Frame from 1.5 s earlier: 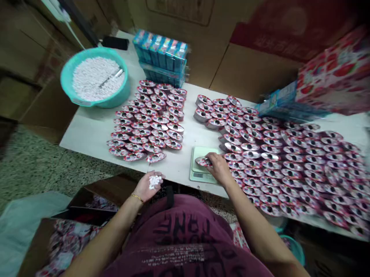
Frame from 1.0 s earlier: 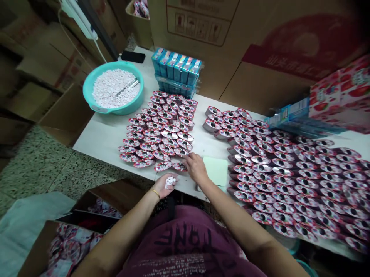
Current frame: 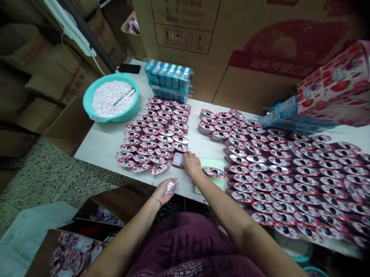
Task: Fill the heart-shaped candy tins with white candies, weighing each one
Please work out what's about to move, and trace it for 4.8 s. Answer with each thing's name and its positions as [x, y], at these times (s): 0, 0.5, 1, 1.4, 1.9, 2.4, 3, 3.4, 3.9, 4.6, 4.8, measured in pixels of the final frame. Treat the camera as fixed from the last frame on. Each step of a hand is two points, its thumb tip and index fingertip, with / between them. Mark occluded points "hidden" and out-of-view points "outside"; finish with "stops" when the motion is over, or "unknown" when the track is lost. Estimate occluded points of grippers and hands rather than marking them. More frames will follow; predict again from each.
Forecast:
pink oval candy tin: [179, 160] [176, 164] [177, 168] [172, 166] [176, 169] [176, 167] [162, 168] stops
handful of white candies: [170, 187] [165, 191] [161, 192] [158, 189] [157, 189] [171, 178] [178, 172] [171, 188] [169, 190] [180, 196] [191, 189]
left hand: [174, 180]/[176, 179] [168, 184]/[171, 183] [165, 184]/[167, 184] [161, 182]/[164, 182] [161, 183]/[164, 182] [174, 171]/[176, 172] [181, 167]/[182, 166] [173, 181]/[176, 180] [171, 183]/[174, 181] [187, 188]/[192, 187] [195, 181]/[199, 182]
right hand: [183, 163]/[184, 155] [181, 169]/[179, 170] [184, 159]/[179, 157] [176, 168]/[173, 169] [176, 158]/[172, 158] [184, 173]/[181, 169] [222, 201]/[217, 197] [191, 181]/[188, 179] [179, 177]/[179, 176] [189, 200]/[185, 198] [196, 193]/[193, 191]

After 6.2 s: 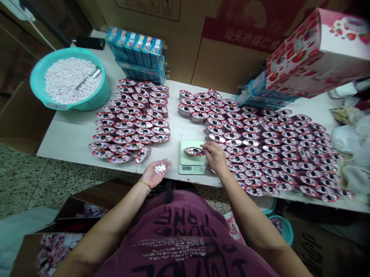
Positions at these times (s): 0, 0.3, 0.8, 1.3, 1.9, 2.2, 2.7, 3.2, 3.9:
handful of white candies: [160, 168] [158, 168] [162, 170] [169, 183] [170, 173] [166, 174] [164, 173] [159, 173] [170, 179]
left hand: [161, 163]/[166, 160] [159, 163]/[163, 160] [164, 165]/[169, 161] [173, 176]/[175, 176] [171, 166]/[179, 165] [168, 168]/[175, 166] [165, 167]/[172, 165] [160, 168]/[166, 165] [173, 168]/[181, 167]
right hand: [205, 149]/[200, 146] [200, 152]/[196, 149] [200, 155]/[196, 153] [175, 184]/[172, 182] [196, 152]/[192, 150] [202, 152]/[198, 151] [209, 149]/[205, 148] [207, 152]/[202, 151] [177, 181]/[172, 175]

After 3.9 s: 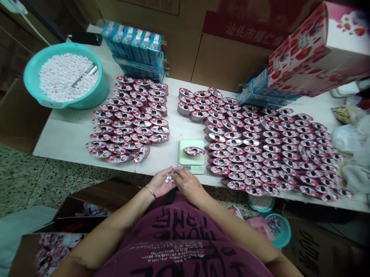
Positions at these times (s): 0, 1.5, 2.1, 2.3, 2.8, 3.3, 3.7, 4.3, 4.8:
pink oval candy tin: [194, 151] [194, 151] [190, 150] [163, 148] [157, 146] stops
pink oval candy tin: [220, 170] [220, 170] [220, 170] [220, 170] [219, 169] [198, 156] [197, 153] stops
handful of white candies: [169, 179] [163, 186] [158, 182] [150, 176] [144, 166] [169, 167] [171, 181] stops
left hand: [173, 169]/[180, 168] [168, 177]/[170, 178] [162, 174]/[166, 174] [152, 169]/[155, 168] [146, 162]/[149, 158] [172, 163]/[177, 161] [176, 179]/[181, 172] [173, 183]/[176, 179] [174, 181]/[181, 172]
right hand: [176, 182]/[171, 176] [170, 188]/[169, 186] [193, 155]/[192, 145] [167, 150]/[163, 144] [221, 176]/[221, 173] [203, 163]/[203, 164] [174, 182]/[170, 176] [172, 182]/[171, 182] [182, 176]/[180, 175]

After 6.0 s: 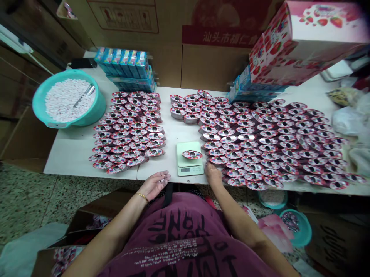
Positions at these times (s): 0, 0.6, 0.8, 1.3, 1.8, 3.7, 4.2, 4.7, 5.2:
pink oval candy tin: [192, 117] [192, 117] [192, 117] [192, 117] [192, 117] [192, 117] [188, 117] [182, 147] [190, 155]
handful of white candies: [163, 180] [175, 173] [173, 182] [167, 177] hidden hidden hidden hidden hidden
handful of white candies: hidden hidden hidden hidden hidden hidden hidden [90, 135] [159, 179]
left hand: [165, 178]/[167, 173] [175, 166]/[182, 164] [175, 174]/[178, 174] [169, 170]/[175, 167] [155, 173]/[155, 167] [87, 103]/[82, 104] unknown
right hand: [208, 168]/[208, 164] [183, 174]/[179, 167] [175, 185]/[172, 183] [196, 155]/[193, 153] [215, 153]/[213, 150] unknown

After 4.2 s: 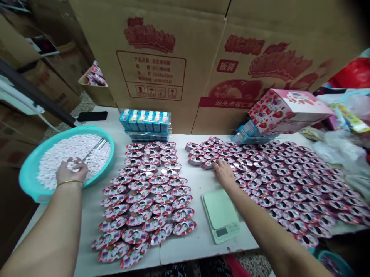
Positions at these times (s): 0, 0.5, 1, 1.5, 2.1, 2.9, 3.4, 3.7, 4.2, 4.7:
pink oval candy tin: [210, 164] [222, 204] [242, 218] stops
handful of white candies: hidden [131, 219] [213, 266] outside [223, 237] [215, 274] [216, 260] [222, 260] [210, 276] [221, 244]
right hand: [215, 169]/[213, 166] [230, 205]/[230, 206] [233, 275]/[223, 263] outside/[211, 274] [237, 231]/[230, 229] [227, 276]/[222, 274] [238, 225]/[231, 223] [243, 240]/[233, 231] [222, 276]/[218, 274] [232, 244]/[229, 244]

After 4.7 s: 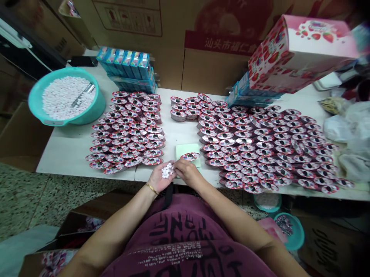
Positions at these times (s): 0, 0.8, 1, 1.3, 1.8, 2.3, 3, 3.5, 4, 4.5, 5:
pink oval candy tin: [190, 156] [190, 156] [190, 156] [190, 156] [190, 156] [187, 155] [164, 125] stops
pink oval candy tin: [178, 114] [178, 114] [178, 114] [178, 114] [178, 114] [178, 114] [173, 113] [182, 153] [187, 153] stops
handful of white candies: [168, 170] [166, 177] [161, 186] [158, 187] [161, 185] [151, 183] [130, 181] [151, 167] [155, 184] [155, 186] [163, 179]
left hand: [169, 164]/[173, 162] [168, 170]/[172, 167] [165, 178]/[166, 176] [162, 179]/[164, 177] [164, 178]/[167, 176] [152, 177]/[155, 175] [132, 174]/[134, 170] [151, 159]/[158, 155] [159, 173]/[165, 171] [161, 177]/[162, 176] [167, 171]/[169, 171]
right hand: [175, 170]/[173, 171] [188, 176]/[183, 170] [168, 185]/[163, 179] [164, 188]/[163, 186] [175, 176]/[170, 175] [191, 156]/[188, 148] [176, 116]/[176, 116] [187, 156]/[186, 156] [161, 183]/[159, 181] [161, 187]/[161, 187] [168, 181]/[167, 181]

